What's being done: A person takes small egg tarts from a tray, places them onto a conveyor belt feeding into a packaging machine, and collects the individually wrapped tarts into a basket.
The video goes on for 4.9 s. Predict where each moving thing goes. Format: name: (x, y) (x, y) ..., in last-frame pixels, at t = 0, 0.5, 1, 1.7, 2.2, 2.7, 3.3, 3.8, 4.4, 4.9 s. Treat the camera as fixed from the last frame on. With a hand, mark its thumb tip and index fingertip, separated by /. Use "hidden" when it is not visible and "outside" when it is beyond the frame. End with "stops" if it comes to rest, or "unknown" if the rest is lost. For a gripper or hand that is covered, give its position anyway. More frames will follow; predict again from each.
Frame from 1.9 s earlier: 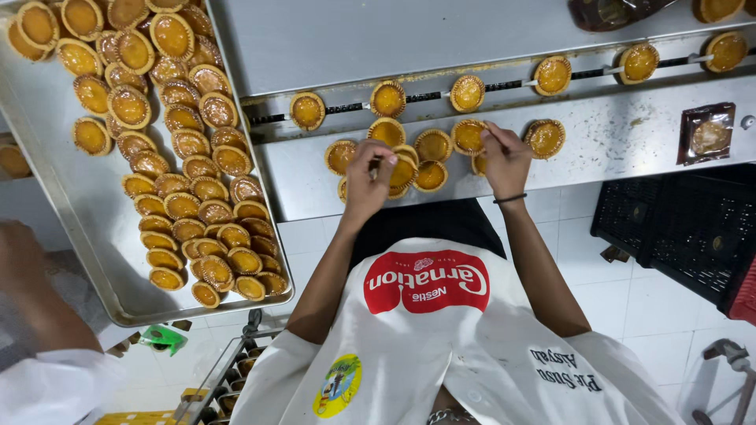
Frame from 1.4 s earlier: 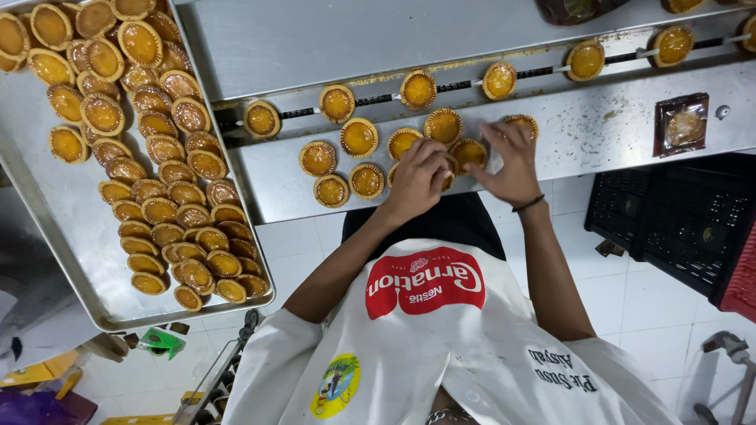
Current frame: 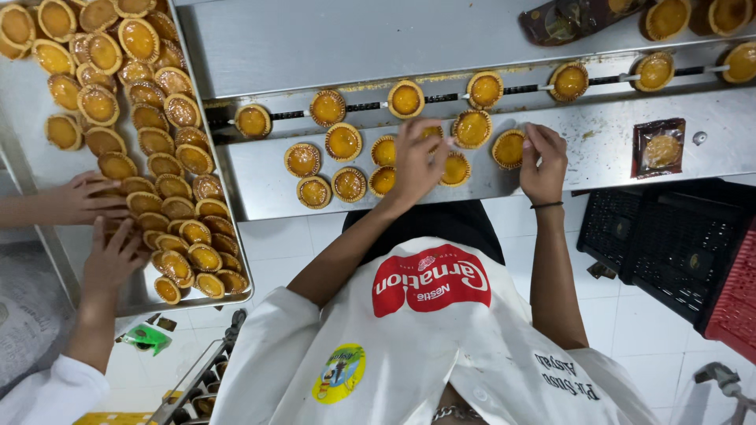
egg tart: (510, 149) (516, 148) (551, 154) (513, 132) stops
egg tart: (454, 169) (454, 169) (454, 169) (457, 172) (511, 171) (470, 176) stops
egg tart: (328, 107) (328, 107) (446, 87) (409, 111) (428, 74) outside stops
left hand: (451, 140)/(447, 150) (462, 139)/(463, 117) (469, 116)/(469, 111) (404, 118)/(417, 112) (431, 120)/(433, 131) (460, 133)/(467, 112) (475, 130)/(469, 129) (457, 123)/(457, 128) (456, 121)/(458, 127) (578, 194)/(597, 137)
right hand: (529, 143)/(528, 125) (500, 162)/(522, 126) (577, 169)/(555, 123) (465, 185)/(450, 163) (523, 200)/(512, 135) (486, 174)/(493, 145) (508, 147)/(518, 129) (510, 147)/(519, 126) (510, 151)/(519, 128) (659, 216)/(648, 136)

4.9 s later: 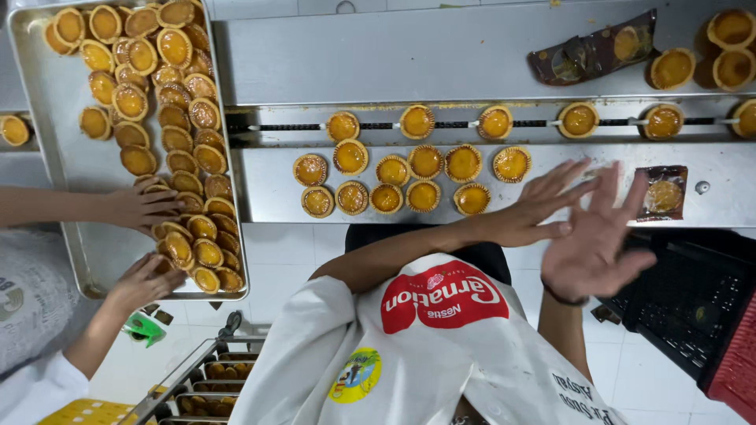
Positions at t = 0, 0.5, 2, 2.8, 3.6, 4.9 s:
egg tart: hidden hidden (358, 133) (285, 115) (344, 144) (450, 94)
left hand: (571, 234)/(592, 181) (573, 289)/(608, 262) (394, 120)/(392, 128) (379, 127)/(382, 131) (414, 144)/(415, 148) (446, 135)/(448, 136)
right hand: (644, 262)/(638, 185) (521, 206)/(552, 169) (426, 135)/(436, 110) (387, 131)/(391, 138) (420, 152)/(424, 159) (456, 137)/(456, 144)

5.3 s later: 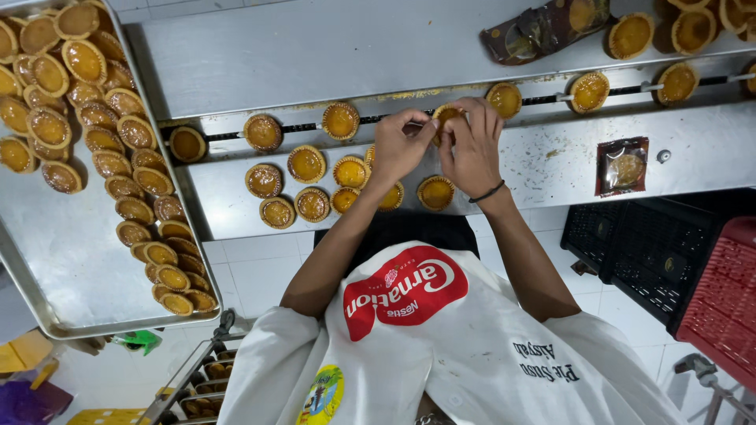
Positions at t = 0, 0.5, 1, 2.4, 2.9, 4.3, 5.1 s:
wrapped tart in brown packet: (622, 166) (622, 166) (627, 162) (458, 180) stops
egg tart: (448, 122) (584, 95) (584, 95) hidden hidden hidden hidden
stack of egg tarts: hidden hidden hidden (182, 275) (191, 273) (187, 273) (238, 210)
stack of egg tarts: hidden hidden hidden hidden (185, 209) (168, 165) (449, 181)
left hand: (434, 122)/(435, 125) (468, 109)/(464, 109) (453, 191)/(455, 171) (223, 277)/(206, 275) (216, 282)/(165, 272) (210, 275)/(194, 256) (245, 210)/(242, 182)
right hand: (449, 129)/(450, 137) (594, 137)/(569, 150) (618, 163)/(680, 152) (273, 213)/(267, 199) (222, 249)/(169, 236) (168, 183)/(139, 154) (440, 179)/(455, 162)

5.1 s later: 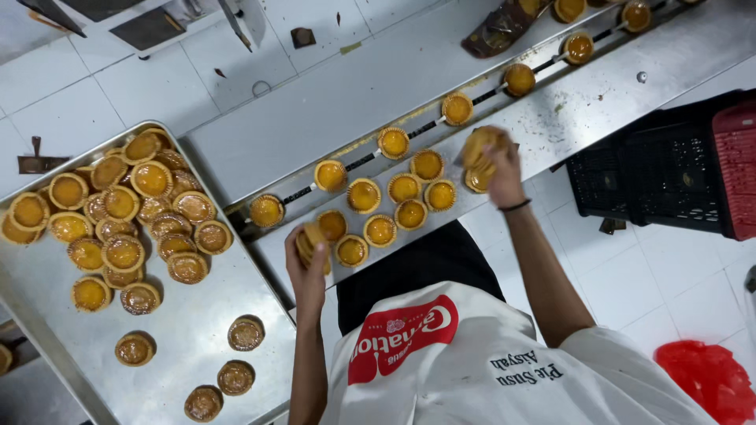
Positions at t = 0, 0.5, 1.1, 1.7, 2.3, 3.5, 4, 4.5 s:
wrapped tart in brown packet: (485, 149) (485, 149) (485, 149) (511, 133) (540, 111) (470, 146) (508, 138) (489, 105)
stack of egg tarts: (312, 246) (472, 176) (465, 180) (465, 163) (456, 173) (427, 195) stops
stack of egg tarts: (482, 148) (545, 123) (574, 105) stops
left hand: (321, 239)/(304, 222) (486, 187)/(464, 163) (477, 187)/(456, 166) (486, 166)/(456, 149) (480, 183)/(447, 160) (434, 206)/(428, 194) (443, 186)/(441, 199) (433, 196)/(433, 189)
right hand: (476, 145)/(481, 128) (529, 138)/(541, 105) (571, 114)/(583, 71) (525, 135)/(514, 130) (553, 108)/(544, 111) (493, 132)/(481, 132) (528, 129)/(520, 136) (503, 86)/(504, 101)

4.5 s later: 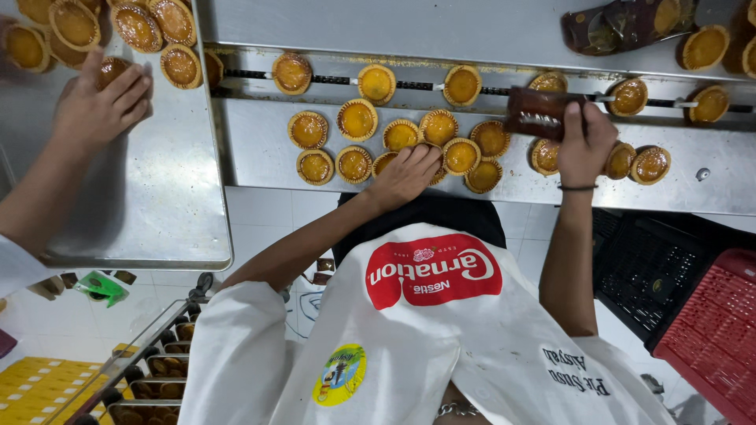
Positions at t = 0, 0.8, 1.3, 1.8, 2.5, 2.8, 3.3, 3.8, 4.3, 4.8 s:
wrapped tart in brown packet: (543, 114) (467, 14) stops
egg tart: hidden hidden (453, 144) (457, 135) (460, 127) (460, 125) (453, 124) (463, 136) stops
left hand: (431, 169)/(437, 161) (425, 186)/(427, 151) (449, 166)/(444, 133) (453, 151)/(452, 124) (458, 154)/(448, 134) (460, 147)/(446, 125) (460, 153)/(420, 117) (468, 166)/(448, 143) (464, 157)/(430, 132) (467, 162)/(445, 145)
right hand: (573, 103)/(562, 120) (478, 118)/(474, 108) (453, 156)/(453, 156) (458, 143)/(460, 146) (453, 140)/(455, 145) (460, 135)/(462, 140) (486, 137)/(483, 134) (476, 131)/(477, 138) (491, 139)/(487, 144) (477, 134)/(478, 140)

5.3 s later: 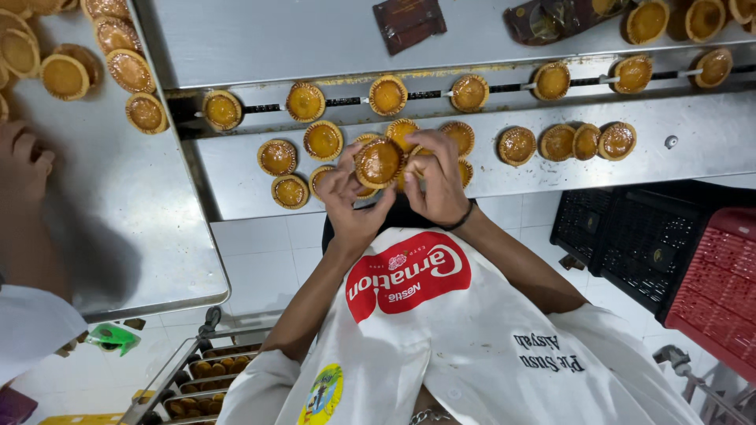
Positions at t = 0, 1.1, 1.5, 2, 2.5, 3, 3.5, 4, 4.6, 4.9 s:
egg tart: (379, 162) (473, 147) (473, 148) (477, 146) (476, 142) (442, 153) (433, 161) stops
left hand: (396, 183)/(349, 170) (481, 173)/(447, 150) (481, 172)/(458, 151) (480, 172)/(469, 157) (484, 167)/(459, 147) (454, 176)/(431, 144) (557, 190)/(558, 145) (642, 276)/(687, 242) (338, 168)/(324, 153) (315, 189)/(283, 183)
right hand: (413, 168)/(410, 171) (490, 157)/(488, 152) (478, 162)/(493, 172) (480, 159)/(499, 175) (489, 152)/(519, 180) (592, 123)/(620, 131) (632, 173)/(605, 155) (716, 278)/(696, 210) (434, 131)/(440, 110) (451, 120)/(462, 108)

